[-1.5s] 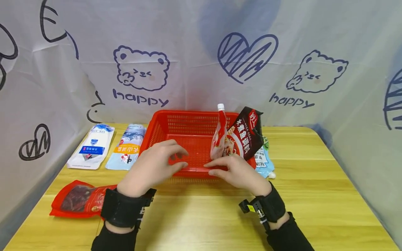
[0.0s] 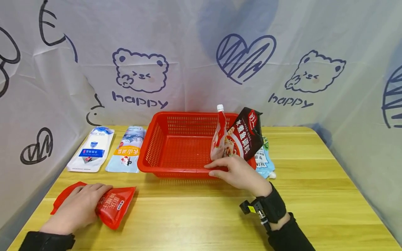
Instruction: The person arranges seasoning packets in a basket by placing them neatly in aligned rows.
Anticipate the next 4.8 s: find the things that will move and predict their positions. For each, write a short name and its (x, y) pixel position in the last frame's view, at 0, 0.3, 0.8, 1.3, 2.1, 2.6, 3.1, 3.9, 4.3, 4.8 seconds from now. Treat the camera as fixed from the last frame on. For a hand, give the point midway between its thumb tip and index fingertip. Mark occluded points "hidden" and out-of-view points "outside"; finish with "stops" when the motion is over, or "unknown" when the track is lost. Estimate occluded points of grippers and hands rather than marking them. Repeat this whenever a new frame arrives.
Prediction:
red bag of dried chilies: (97, 204) (97, 193) (107, 169) (149, 151) (172, 154) (180, 157) (184, 156) (191, 159) (192, 152) (198, 145)
left hand: (110, 199) (112, 189) (122, 163) (160, 147) (183, 149) (190, 150) (193, 151) (197, 156) (194, 149) (196, 146)
right hand: (206, 169) (206, 168) (206, 169) (206, 169) (203, 160) (199, 154) (205, 152) (212, 153) (214, 144) (216, 145)

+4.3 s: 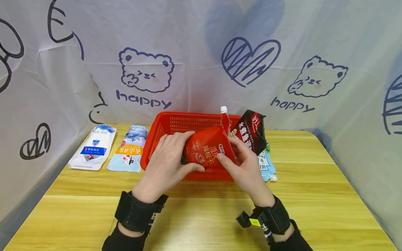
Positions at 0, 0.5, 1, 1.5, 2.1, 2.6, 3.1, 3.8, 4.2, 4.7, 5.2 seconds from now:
red bag of dried chilies: (199, 151) (204, 145) (206, 151) (206, 140) (197, 136) (198, 137) (201, 138) (206, 139) stops
left hand: (198, 150) (200, 147) (205, 151) (186, 141) (183, 151) (185, 165) (184, 166) stops
right hand: (218, 145) (221, 146) (223, 150) (220, 141) (198, 138) (199, 139) (202, 138) (215, 140) (260, 130) (272, 138) (259, 154)

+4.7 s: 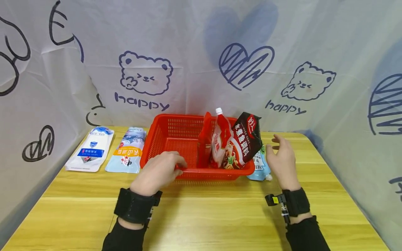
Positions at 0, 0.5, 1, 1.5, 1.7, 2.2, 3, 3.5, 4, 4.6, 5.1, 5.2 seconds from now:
light blue Heinz salad dressing pouch: (260, 162) (260, 162) (261, 156) (267, 146) (270, 139) (283, 128) (288, 121) (253, 127) (217, 146) (211, 152) (200, 169) (200, 171)
left hand: (184, 169) (184, 169) (184, 169) (184, 169) (184, 169) (184, 168) (184, 169) (183, 169) (183, 168) (177, 134) (188, 144) (189, 145)
right hand: (267, 138) (254, 154) (254, 154) (262, 146) (266, 140) (281, 130) (275, 123) (241, 130) (214, 144) (208, 147) (196, 162) (194, 165)

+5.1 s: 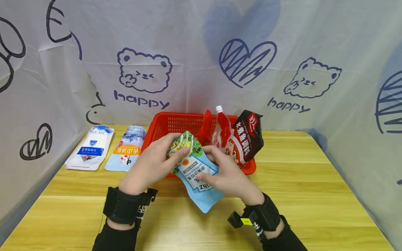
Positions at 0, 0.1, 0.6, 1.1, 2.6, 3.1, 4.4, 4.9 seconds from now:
light blue Heinz salad dressing pouch: (196, 171) (196, 173) (195, 168) (196, 158) (203, 166) (203, 160) (201, 171) (201, 162)
left hand: (187, 143) (188, 145) (183, 142) (175, 134) (184, 153) (183, 149) (197, 160) (192, 152)
right hand: (195, 162) (193, 164) (199, 160) (208, 156) (214, 152) (215, 156) (209, 160) (209, 153)

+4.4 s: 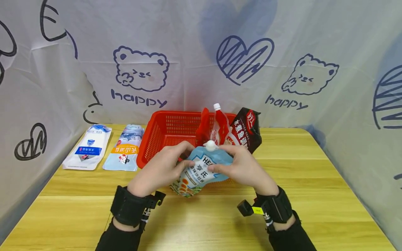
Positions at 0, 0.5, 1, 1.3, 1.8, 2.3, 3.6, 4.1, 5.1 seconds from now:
light blue Heinz salad dressing pouch: (199, 169) (199, 161) (199, 155) (199, 160) (195, 173) (195, 174) (175, 138) (185, 140) (191, 142)
left hand: (195, 159) (190, 151) (188, 146) (183, 138) (189, 150) (186, 154) (168, 117) (182, 125) (185, 123)
right hand: (207, 158) (207, 151) (203, 153) (203, 158) (195, 172) (195, 169) (205, 166) stops

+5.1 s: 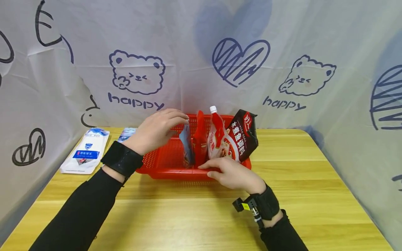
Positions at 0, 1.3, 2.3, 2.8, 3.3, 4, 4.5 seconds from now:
blue and orange salt packet: (127, 135) (127, 135) (122, 153) (117, 145) (109, 132) (137, 136) (168, 152)
left hand: (181, 126) (129, 146) (122, 144) (118, 133) (109, 118) (143, 118) (170, 132)

